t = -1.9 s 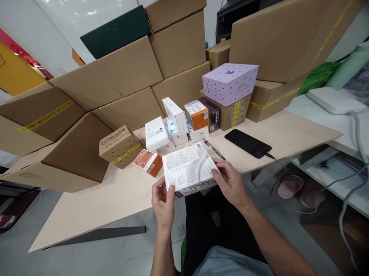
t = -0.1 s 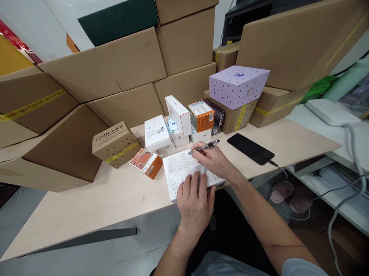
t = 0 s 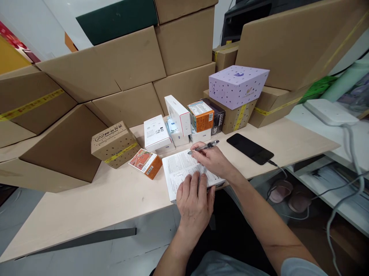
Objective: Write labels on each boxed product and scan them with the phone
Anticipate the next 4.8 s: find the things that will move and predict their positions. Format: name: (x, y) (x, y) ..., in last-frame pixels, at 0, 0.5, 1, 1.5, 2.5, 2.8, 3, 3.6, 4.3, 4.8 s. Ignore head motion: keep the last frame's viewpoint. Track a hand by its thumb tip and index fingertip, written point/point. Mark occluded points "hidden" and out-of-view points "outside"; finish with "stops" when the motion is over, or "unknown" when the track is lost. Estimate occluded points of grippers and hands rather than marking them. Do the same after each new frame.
black and gray pen: (204, 147) (202, 148) (228, 142) (217, 154) (218, 156) stops
black smartphone: (250, 149) (250, 149) (250, 149) (250, 149) (242, 144) (234, 150) (228, 151) (220, 156) (239, 150) (251, 145)
right hand: (193, 152)/(192, 154) (193, 152)/(191, 154) (218, 146)/(218, 148) (213, 158)/(219, 157) (240, 154)/(255, 134) (232, 160)/(244, 139) (227, 162)/(231, 146) (221, 168)/(218, 156) (236, 160)/(236, 143) (247, 151)/(251, 139)

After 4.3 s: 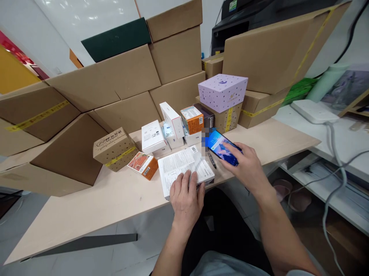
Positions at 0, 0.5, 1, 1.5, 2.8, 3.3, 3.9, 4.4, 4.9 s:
white Super Meal box: (184, 170) (185, 169) (187, 172) (184, 173) (142, 204) (112, 188) (111, 176) stops
black smartphone: (225, 149) (240, 145) (242, 148) stops
small printed cardboard box with yellow tape: (115, 150) (115, 150) (115, 150) (111, 150) hidden hidden (164, 194) (177, 170) (184, 166)
left hand: (200, 184)/(196, 173) (199, 188)/(197, 175) (145, 177)/(133, 170) (117, 155)/(106, 147) unknown
right hand: (223, 158)/(223, 143) (236, 150)/(240, 139) (214, 172)/(210, 148) (199, 186)/(190, 168) (161, 221)/(152, 197) (117, 199)/(116, 184) (201, 169)/(196, 169) (208, 174)/(198, 159) (203, 180)/(205, 160)

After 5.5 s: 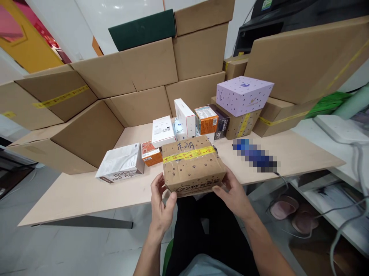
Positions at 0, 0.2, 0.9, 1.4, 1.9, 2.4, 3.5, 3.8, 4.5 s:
black and gray pen: hidden hidden hidden hidden (223, 151) (235, 139) (222, 144) (253, 143) (219, 157)
left hand: (173, 190)/(162, 174) (162, 182)/(165, 166) (170, 196)/(163, 183) (193, 189)/(197, 180) (203, 177)/(200, 167) stops
right hand: (215, 183)/(217, 161) (231, 172)/(214, 158) (218, 181)/(217, 172) (219, 162)/(221, 163) (225, 162)/(224, 154) (223, 144)/(224, 145) (202, 150)/(203, 156) (231, 139)/(227, 143) (214, 160)/(219, 161)

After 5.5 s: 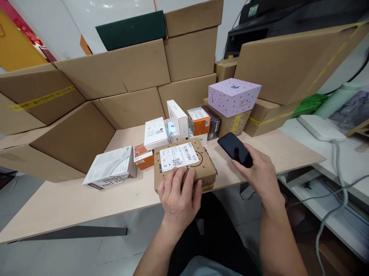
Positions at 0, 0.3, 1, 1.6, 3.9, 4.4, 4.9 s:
white Super Meal box: (111, 168) (111, 168) (111, 168) (111, 168) (111, 168) (109, 171) (117, 204)
black smartphone: (237, 150) (226, 155) (210, 169) (215, 166) (251, 159) stops
small printed cardboard box with yellow tape: (184, 166) (184, 167) (180, 171) (181, 171) (124, 230) outside (23, 176)
right hand: (234, 159)/(243, 143) (225, 168)/(229, 150) (213, 182)/(211, 168) (216, 179)/(213, 164) (183, 203)/(169, 195) (105, 192)/(101, 175) (133, 213)/(114, 215)

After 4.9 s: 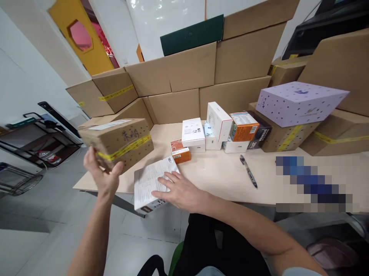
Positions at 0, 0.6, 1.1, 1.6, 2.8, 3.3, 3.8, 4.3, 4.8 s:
white Super Meal box: (157, 184) (169, 189) (193, 181) (204, 178) (215, 177) (214, 170) (219, 173) (222, 175) (224, 173)
small printed cardboard box with yellow tape: (117, 143) (164, 128) stops
left hand: (124, 162)/(92, 148) (162, 145)/(149, 136) (150, 189)/(153, 183) (178, 191)/(180, 190) (187, 185)/(183, 170) (194, 184)/(192, 167) (197, 191)/(192, 173) (200, 198)/(202, 188) (227, 201)/(237, 196)
right hand: (168, 196)/(154, 192) (180, 204)/(166, 199) (205, 198)/(191, 191) (236, 193)/(230, 181) (240, 183)/(245, 171) (247, 180)/(238, 175) (251, 181)/(240, 171) (259, 191)/(251, 182) (249, 170)/(252, 176)

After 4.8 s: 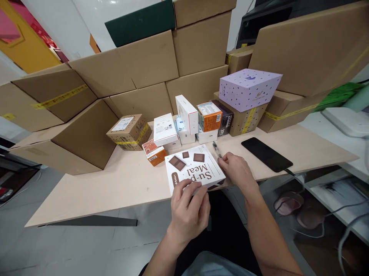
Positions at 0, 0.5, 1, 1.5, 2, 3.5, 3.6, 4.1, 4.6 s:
black and gray pen: (219, 153) (254, 155) (220, 149) (214, 151) (239, 147) (219, 153) stops
black smartphone: (267, 155) (267, 155) (267, 155) (267, 155) (267, 155) (259, 152) (255, 153) (225, 168) (216, 170)
left hand: (202, 195)/(208, 188) (209, 190)/(212, 174) (209, 188)/(210, 174) (209, 188)/(209, 175) (210, 188)/(209, 175) (209, 187)/(210, 174) (209, 187)/(210, 174) (209, 188)/(209, 175) (209, 189)/(208, 177)
right hand: (220, 158)/(223, 163) (233, 149)/(228, 147) (204, 153)/(204, 158) (203, 154)/(204, 163) (221, 146)/(218, 148) (255, 160)/(269, 144) (252, 161)/(265, 144) (226, 181)/(231, 167) (218, 184)/(216, 174)

